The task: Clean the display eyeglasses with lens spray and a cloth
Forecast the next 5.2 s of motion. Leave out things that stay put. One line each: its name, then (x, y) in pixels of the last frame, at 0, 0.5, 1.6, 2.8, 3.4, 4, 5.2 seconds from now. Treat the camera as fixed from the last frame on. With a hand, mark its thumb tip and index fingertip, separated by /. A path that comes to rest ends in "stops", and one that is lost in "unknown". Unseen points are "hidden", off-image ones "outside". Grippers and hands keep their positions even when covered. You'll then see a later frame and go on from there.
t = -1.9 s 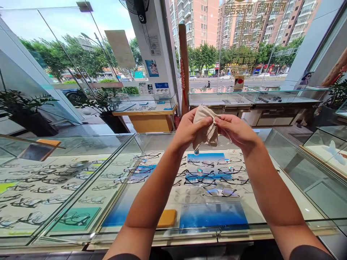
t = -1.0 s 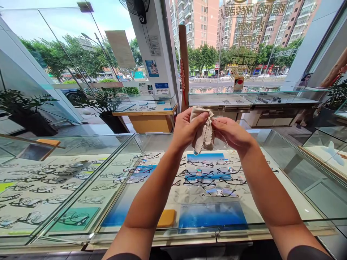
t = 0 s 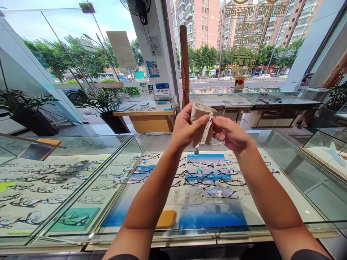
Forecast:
beige cleaning cloth: (203, 121) (201, 121) (193, 124) (176, 115) (175, 117) (177, 116) (178, 119)
clear-framed eyeglasses: (213, 119) (210, 116) (212, 115) (208, 104) (207, 104) (210, 101) (206, 100)
left hand: (210, 116)/(205, 111) (192, 102)/(197, 110) (219, 126)/(202, 100) (209, 115)/(180, 106) (202, 111)/(181, 98) (204, 111)/(184, 93) (199, 110)/(174, 92)
right hand: (209, 119)/(207, 125) (207, 117)/(207, 124) (226, 112)/(225, 121) (224, 116)/(235, 97) (225, 111)/(232, 98) (225, 112)/(235, 97) (230, 107)/(232, 95)

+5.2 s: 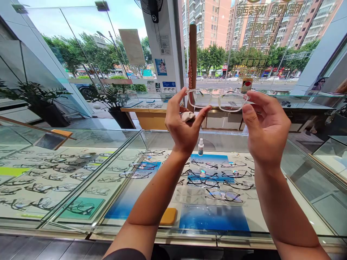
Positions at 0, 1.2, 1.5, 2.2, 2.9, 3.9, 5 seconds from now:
beige cleaning cloth: (188, 117) (194, 121) (196, 118) (195, 120) (198, 124) (206, 140) (196, 121)
clear-framed eyeglasses: (218, 99) (226, 105) (226, 104) (225, 106) (223, 107) (229, 103) (267, 166)
left hand: (210, 109)/(186, 89) (222, 114)/(197, 98) (219, 111)/(199, 99) (222, 114)/(198, 98) (224, 114)/(196, 97) (212, 103)/(216, 106) (215, 124)/(207, 125)
right hand: (244, 108)/(247, 95) (257, 98)/(250, 101) (257, 99)/(251, 101) (251, 100)/(247, 102) (250, 100)/(245, 102) (244, 111)/(242, 100) (267, 163)/(266, 161)

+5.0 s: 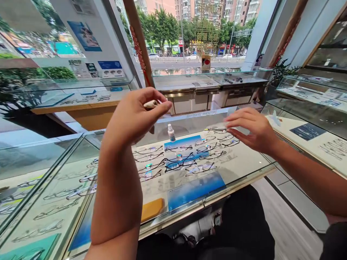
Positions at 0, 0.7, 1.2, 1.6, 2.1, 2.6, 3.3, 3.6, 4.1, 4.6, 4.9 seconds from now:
beige cleaning cloth: (151, 105) (149, 125) (153, 134) (156, 141) (155, 138) (130, 115) (156, 124) (160, 122) (154, 116) stops
clear-framed eyeglasses: (221, 131) (242, 149) (243, 148) (237, 148) stops
black round-framed eyeglasses: (230, 142) (230, 142) (230, 142) (227, 142) (225, 101) (179, 105) (182, 103) (182, 103) (177, 98) stops
left hand: (174, 104)/(167, 108) (166, 130)/(161, 132) unknown
right hand: (228, 131)/(227, 130) (242, 150)/(240, 151) (241, 145)/(240, 145) (235, 140)/(233, 142) (226, 104)/(227, 104) (186, 107)/(177, 107) (190, 107)/(180, 106) (191, 108)/(179, 107) (230, 133)/(228, 134) (226, 135)/(224, 134) (209, 150)/(208, 148)

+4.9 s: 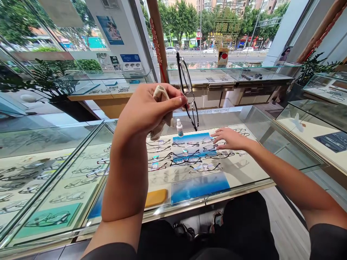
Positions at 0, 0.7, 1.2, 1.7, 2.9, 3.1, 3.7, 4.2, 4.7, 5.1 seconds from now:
beige cleaning cloth: (162, 110) (161, 110) (161, 110) (160, 109) (156, 105) (154, 103) (167, 109) (151, 88) (169, 99) (183, 107)
black round-framed eyeglasses: (188, 92) (188, 92) (189, 94) (187, 91) (183, 87) (180, 84) (196, 96) (201, 97) (210, 75) (223, 72)
left hand: (190, 99)/(181, 102) (189, 101)/(182, 105) (191, 103)/(182, 105) (190, 101)/(179, 104) (186, 97)/(176, 101) (189, 96)/(175, 100) (193, 100)/(186, 105) (161, 84)/(164, 81) (204, 113)/(211, 105) (200, 104)/(200, 89)
right hand: (217, 149)/(215, 147) (222, 159)/(219, 151) (219, 152)/(218, 148) (215, 150)/(214, 145) (189, 159)/(189, 150) (192, 133)/(192, 130) (198, 97)/(202, 103) (203, 95)/(205, 99) (216, 76)/(216, 83) (231, 60)/(225, 69)

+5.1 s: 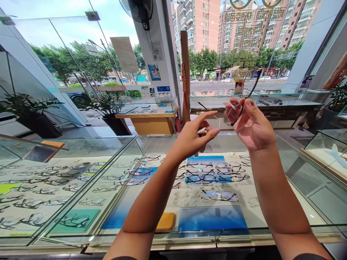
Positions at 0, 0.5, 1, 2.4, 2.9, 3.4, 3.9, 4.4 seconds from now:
beige cleaning cloth: (202, 131) hidden hidden (189, 138) (188, 135) (190, 134) (202, 131) (195, 140)
black round-framed eyeglasses: (237, 108) (243, 110) (244, 108) (211, 126) (211, 126) (212, 125) (221, 115) (223, 115)
small white spray bottle: (196, 149) (196, 149) (198, 147) (196, 126) (196, 124) (198, 124) (213, 127) (202, 125)
left hand: (218, 130)/(218, 118) (201, 150)/(193, 145) (200, 151)/(197, 150) (197, 115)/(195, 131) (200, 116)/(193, 130) (201, 116)/(196, 131) (214, 127)/(205, 137) (208, 129)/(202, 129)
right hand: (245, 100)/(240, 104) (250, 98)/(243, 102) (251, 98)/(245, 103) (207, 127)/(210, 131) (206, 127)/(211, 131) (208, 125)/(212, 129) (217, 115)/(220, 120) (219, 113)/(222, 117)

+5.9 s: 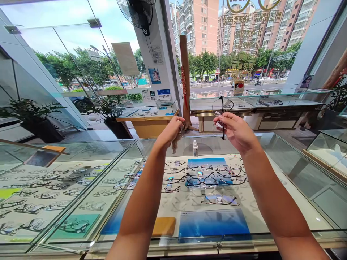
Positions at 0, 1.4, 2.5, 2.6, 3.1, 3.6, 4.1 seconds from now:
beige cleaning cloth: (177, 137) (205, 142) (213, 138) (213, 138) (214, 137) (210, 135) (200, 131)
black round-framed eyeglasses: (222, 116) (217, 116) (216, 112) (213, 111) (219, 113) (216, 113) (215, 119)
left hand: (184, 127)/(184, 123) (214, 131)/(212, 129) (217, 123)/(217, 121) (215, 121)/(217, 122) (221, 126)/(219, 122) (217, 126)/(217, 122) (196, 113)/(204, 123)
right hand: (217, 116)/(221, 120) (214, 118)/(218, 122) (215, 115)/(215, 121) (216, 116)/(214, 122) (219, 119)/(217, 122) (214, 116)/(213, 118) (216, 121)/(215, 124)

